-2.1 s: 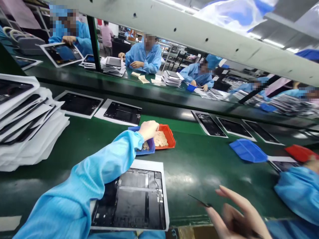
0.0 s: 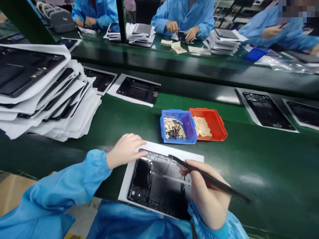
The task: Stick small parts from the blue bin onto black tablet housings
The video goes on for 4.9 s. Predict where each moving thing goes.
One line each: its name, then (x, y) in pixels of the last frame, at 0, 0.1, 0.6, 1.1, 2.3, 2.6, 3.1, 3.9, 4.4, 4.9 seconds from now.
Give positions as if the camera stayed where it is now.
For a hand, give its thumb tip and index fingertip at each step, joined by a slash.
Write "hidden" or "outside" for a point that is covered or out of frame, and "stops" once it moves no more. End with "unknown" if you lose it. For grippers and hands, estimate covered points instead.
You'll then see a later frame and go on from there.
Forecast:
black tweezers: (209, 179) (192, 167) (177, 158) (173, 159) (169, 161) (169, 161) (172, 162) (180, 166) (163, 160) (149, 180)
small black flex cable: (168, 163) (160, 156) (155, 151) (154, 152) (151, 154) (152, 155) hidden hidden hidden hidden
left hand: (145, 148)/(143, 145) (149, 153)/(149, 148) (148, 149)/(147, 151) (144, 152)/(145, 153) (139, 154)/(141, 154) (140, 155)/(143, 154) (142, 155)/(148, 153) (141, 156)/(153, 153) (138, 157)/(147, 154) (137, 158)/(149, 156)
right hand: (191, 168)/(189, 161) (177, 159)/(175, 155) (167, 151)/(169, 153) (165, 151)/(166, 154) (156, 154)/(157, 158) (156, 154)/(157, 157) (159, 155)/(160, 159) (169, 157)/(165, 159) (158, 157)/(157, 158) (156, 169)/(152, 167)

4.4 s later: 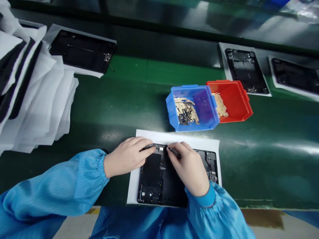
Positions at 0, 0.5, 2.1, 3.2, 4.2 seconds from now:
black tweezers: (175, 153) (162, 181) hidden hidden hidden
black tablet housing on white sheet: (175, 176) (175, 176) (279, 48) hidden hidden
black tablet housing on white sheet: (246, 70) (246, 70) (169, 50) (185, 189) (216, 207)
left hand: (144, 153)/(155, 149) (142, 154)/(156, 150) (183, 24)/(195, 6) (165, 146)/(160, 148) outside
right hand: (169, 150)/(167, 151) (168, 167)/(163, 163) (304, 46)/(309, 40) (189, 117)/(188, 110) (183, 117)/(185, 112)

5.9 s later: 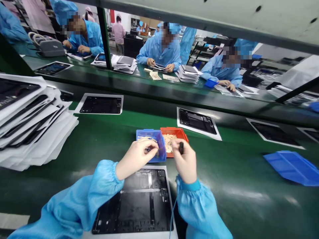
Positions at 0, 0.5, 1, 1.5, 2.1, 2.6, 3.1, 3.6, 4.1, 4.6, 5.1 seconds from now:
black tweezers: (181, 148) (187, 144) (174, 154) (169, 158) outside (190, 207) (191, 209) (168, 190) (167, 193) (135, 169) (131, 164)
small black flex cable: (156, 150) (159, 151) (159, 153) (159, 157) (218, 206) (165, 211) (136, 175) (133, 179) (131, 188) (118, 171) (118, 167)
left hand: (156, 149)/(159, 149) (156, 148)/(156, 149) (159, 153)/(160, 153) (155, 157)/(158, 158) (172, 135)/(169, 137) (170, 186)/(169, 188) (131, 168)/(128, 174) (129, 174)/(126, 181) (123, 162)/(122, 164) (111, 168)/(112, 169) (106, 169)/(109, 171)
right hand: (174, 140)/(170, 142) (176, 140)/(173, 141) (163, 153)/(161, 154) (162, 157)/(159, 160) (238, 216)/(266, 192) (169, 200)/(185, 169) (195, 207)/(169, 190) (160, 184)/(157, 178) (160, 186)/(154, 183) (125, 165)/(125, 170) (123, 162)/(124, 165)

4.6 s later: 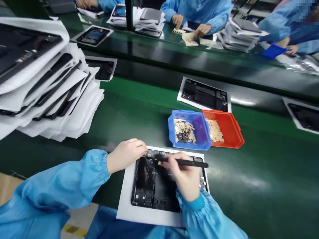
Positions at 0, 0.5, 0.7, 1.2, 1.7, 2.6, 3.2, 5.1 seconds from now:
black tweezers: (182, 162) (169, 152) (168, 151) (169, 152) (170, 152) (169, 153) (173, 155) hidden
black tablet housing on white sheet: (164, 183) (164, 183) (164, 183) (164, 183) (164, 183) (164, 183) (164, 183) (192, 188)
small black flex cable: (159, 160) (152, 152) (152, 152) (152, 153) (152, 153) (151, 151) (153, 152) hidden
left hand: (146, 153)/(145, 153) (140, 153)/(142, 155) (140, 154)/(142, 155) (140, 153)/(142, 154) (140, 153)/(142, 155) (141, 155)/(147, 151) (142, 155)/(149, 152) (161, 152)/(165, 150)
right hand: (168, 155)/(167, 159) (159, 148)/(159, 151) (158, 147)/(160, 151) (158, 148)/(159, 153) (157, 148)/(158, 153) (157, 149)/(158, 152) (161, 150)/(161, 155) (224, 200)/(230, 181)

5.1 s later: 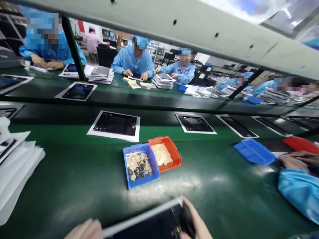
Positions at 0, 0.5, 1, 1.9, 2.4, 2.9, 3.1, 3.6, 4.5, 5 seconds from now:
black tweezers: hidden hidden hidden (168, 130) (176, 127) (191, 122) (187, 162) (132, 154) (142, 170) (171, 143)
black tablet housing on white sheet: (150, 226) (155, 151) (158, 121) (153, 118) (151, 118) (143, 118) (106, 124) stops
black tablet housing on white sheet: (116, 124) (116, 120) (107, 115) (6, 124) stops
left hand: (112, 197)/(117, 191) (100, 112)/(96, 109) (92, 115)/(87, 112) (134, 127)/(132, 125) (131, 128)/(127, 126) (123, 129)/(122, 126) (118, 131)/(119, 125) (105, 153)/(109, 148) (127, 165)/(131, 163) (124, 165)/(129, 164)

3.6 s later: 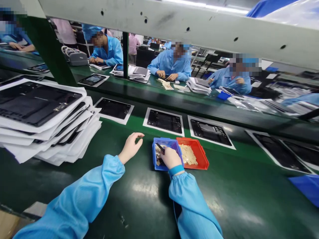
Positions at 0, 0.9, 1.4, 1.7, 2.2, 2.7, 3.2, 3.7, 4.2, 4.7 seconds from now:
black tweezers: (160, 148) (176, 158) (204, 147) (202, 148) (183, 157) (184, 160) (256, 168) (253, 183) (209, 173) (204, 170)
small black flex cable: hidden (164, 151) (161, 152) (166, 153) (167, 156) (168, 155) (216, 161) (173, 162) (171, 154) (171, 162)
left hand: (141, 139)/(144, 137) (162, 151)/(165, 151) (161, 150)/(164, 151) (162, 152)/(166, 148) (164, 156)/(165, 155) (160, 148)/(162, 151) (194, 144)/(191, 146) (171, 157)/(170, 166) (166, 152)/(165, 161) (171, 157)/(170, 166)
right hand: (162, 153)/(162, 153) (166, 153)/(166, 150) (193, 144)/(192, 148) (197, 148)/(193, 145) (170, 155)/(169, 158) (176, 156)/(173, 157) (222, 158)/(241, 144) (249, 175)/(217, 163) (190, 166)/(192, 157) (192, 165)/(188, 158)

